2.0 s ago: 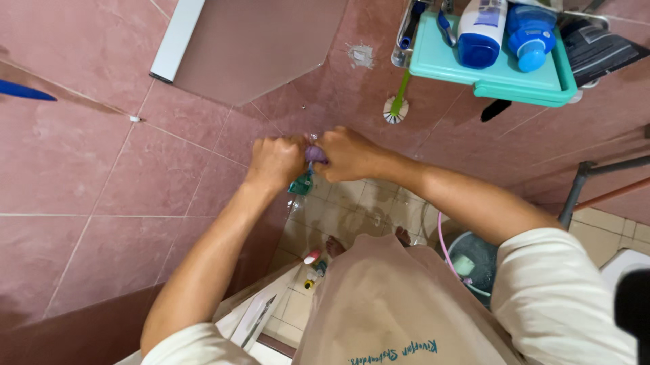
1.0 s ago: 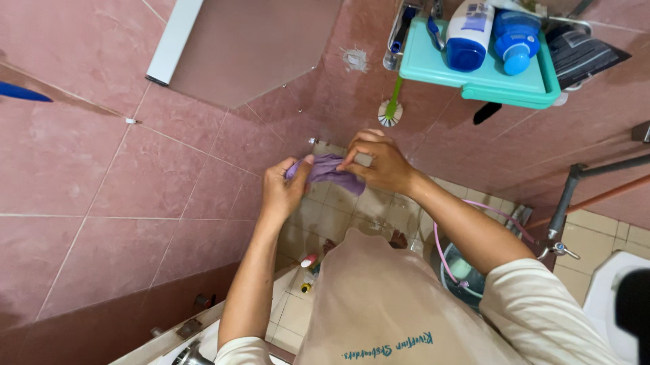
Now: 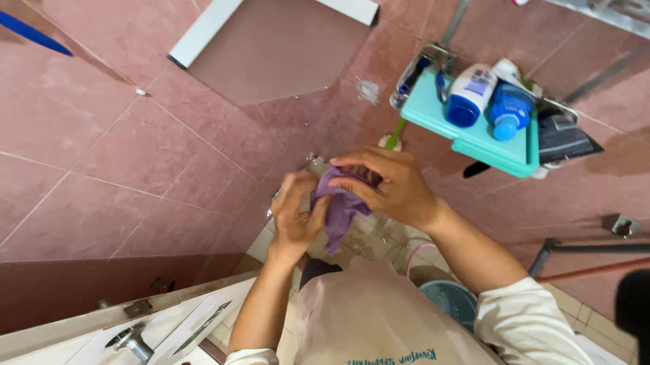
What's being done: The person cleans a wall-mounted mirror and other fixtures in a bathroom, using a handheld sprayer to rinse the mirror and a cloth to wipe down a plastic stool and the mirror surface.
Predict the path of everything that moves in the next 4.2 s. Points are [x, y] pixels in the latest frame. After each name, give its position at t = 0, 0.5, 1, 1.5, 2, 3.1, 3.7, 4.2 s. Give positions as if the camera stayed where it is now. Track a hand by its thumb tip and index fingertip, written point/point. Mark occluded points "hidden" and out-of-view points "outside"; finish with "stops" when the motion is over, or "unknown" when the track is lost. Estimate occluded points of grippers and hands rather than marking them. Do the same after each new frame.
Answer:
purple cloth: [340, 206] [312, 173] [254, 43] [299, 38] [268, 24] [331, 50] [279, 17] [223, 74]
left hand: [322, 193]/[315, 181] [324, 192]/[293, 150] [216, 39]/[218, 30] [272, 72]/[262, 42] [242, 71]/[235, 51] [348, 54]/[338, 20] [299, 32]/[282, 1] [234, 90]/[210, 70]
right hand: [339, 184]/[338, 159] [308, 155]/[308, 137] [278, 6]/outside [275, 52]/[285, 22] [246, 29]/outside [336, 63]/[338, 55] [303, 66]/[304, 59] [286, 54]/[289, 36]

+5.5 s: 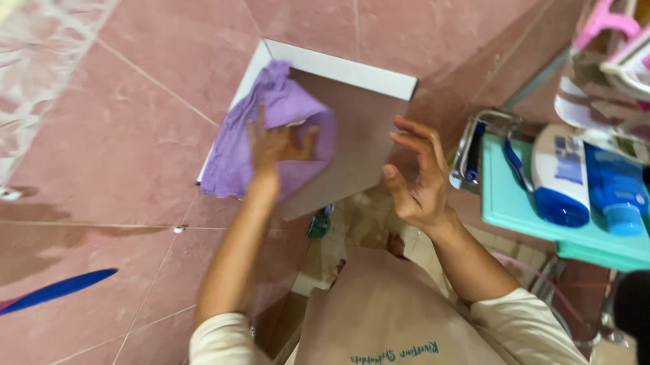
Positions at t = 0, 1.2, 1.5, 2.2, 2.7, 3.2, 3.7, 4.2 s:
purple cloth: [270, 134] [359, 98] outside outside outside outside [101, 199] [210, 175]
left hand: [327, 144]/[310, 118] [391, 108]/[378, 65] [412, 34]/outside [378, 8]/outside [305, 11]/outside [214, 9]/outside [138, 168]/[76, 162] [226, 182]/[211, 159]
right hand: [384, 166]/[394, 134] [385, 180]/[393, 162] [386, 188]/[395, 170] [384, 190]/[391, 171] [362, 188]/[365, 168] [304, 211]/[299, 191] [266, 229]/[256, 210] [276, 232]/[263, 211]

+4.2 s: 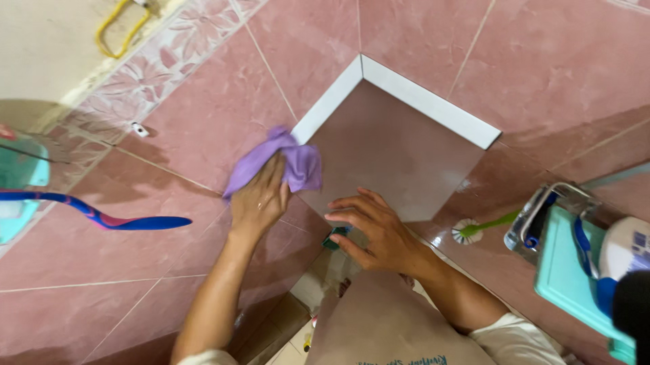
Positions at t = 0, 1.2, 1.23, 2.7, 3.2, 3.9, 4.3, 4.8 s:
purple cloth: [276, 165] [211, 168] [211, 166] [291, 167] [341, 95] [291, 193] [309, 169] [381, 189]
left hand: [289, 177]/[282, 152] [201, 212]/[190, 192] [187, 214]/[177, 194] [169, 236]/[170, 228] [179, 237]/[181, 228] [169, 234]/[172, 226] [268, 209]/[266, 195] [326, 198]/[329, 176]
right hand: [334, 241]/[330, 218] [214, 211]/[220, 170] [206, 211]/[211, 164] [285, 191]/[295, 150] [338, 113]/[347, 85] [302, 202]/[295, 159] [302, 202]/[319, 152] [345, 230]/[367, 180]

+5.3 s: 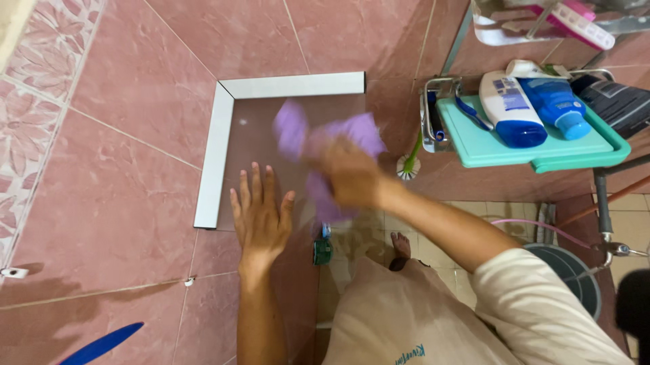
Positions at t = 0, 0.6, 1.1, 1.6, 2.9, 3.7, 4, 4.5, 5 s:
purple cloth: [330, 152] [289, 140] [287, 138] [255, 202] [323, 122] [334, 179] [325, 193] [256, 244] [332, 158]
left hand: [290, 196]/[266, 170] [262, 237]/[231, 203] [221, 270]/[194, 239] [218, 278]/[195, 258] [268, 219]/[252, 208] [278, 215]/[260, 199] [239, 252]/[231, 228] [210, 290]/[208, 276] [256, 265]/[253, 256]
right hand: [318, 188]/[307, 154] [264, 157]/[255, 119] [257, 156]/[244, 116] [233, 231]/[212, 203] [339, 137]/[350, 108] [343, 156]/[339, 148] [324, 203]/[321, 189] [253, 243]/[247, 235] [353, 140]/[326, 140]

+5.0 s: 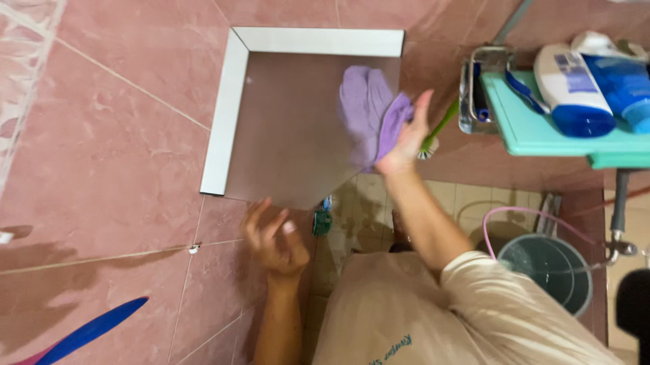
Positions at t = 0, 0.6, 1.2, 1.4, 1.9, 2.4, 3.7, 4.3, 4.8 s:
purple cloth: [372, 116] [301, 90] [364, 124] [358, 224] [294, 106] [265, 76] [259, 194] [392, 117] [429, 237]
left hand: [281, 223]/[278, 213] [309, 203]/[285, 174] [305, 203]/[277, 169] [290, 213]/[266, 172] [253, 231]/[243, 198] [231, 237]/[224, 219] [235, 227]/[231, 216] [275, 215]/[277, 209] [409, 236]/[406, 226]
right hand: [401, 97]/[367, 93] [284, 54]/[267, 45] [361, 143]/[319, 168] [392, 180]/[349, 203] [286, 145]/[294, 122] [248, 80]/[246, 32] [246, 216]/[226, 195] [407, 147]/[403, 132] [436, 266]/[442, 241]

